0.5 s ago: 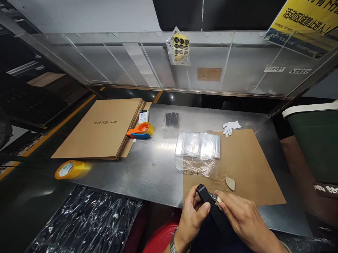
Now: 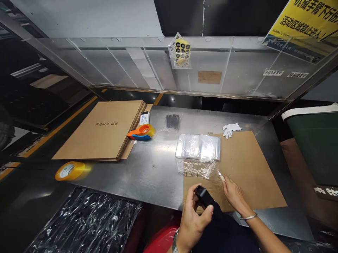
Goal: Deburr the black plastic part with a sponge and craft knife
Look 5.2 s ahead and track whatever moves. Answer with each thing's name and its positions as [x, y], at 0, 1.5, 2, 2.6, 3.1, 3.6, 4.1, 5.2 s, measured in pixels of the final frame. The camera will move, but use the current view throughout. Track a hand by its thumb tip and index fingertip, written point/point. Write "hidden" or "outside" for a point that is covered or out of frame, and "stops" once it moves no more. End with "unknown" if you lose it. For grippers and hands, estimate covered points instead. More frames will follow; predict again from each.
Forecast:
black plastic part: [205, 198] [206, 191] [200, 187] stops
craft knife: [223, 181] [221, 192] stops
clear plastic bag: hidden hidden hidden hidden [199, 164] [205, 164] [202, 167] [192, 186]
left hand: [212, 205]/[201, 185] [198, 193]/[202, 193] [196, 194]/[196, 188] [203, 156]/[206, 158] [204, 156]/[206, 158] [206, 152]/[208, 152] [205, 164]/[207, 166] [186, 189]/[189, 184]
right hand: [225, 182]/[221, 179] [213, 172]/[208, 176] [199, 163]/[200, 159] [202, 155]/[203, 158] [206, 157]/[206, 160] [206, 166]/[205, 168] [211, 175]/[210, 179] [203, 189]/[204, 188]

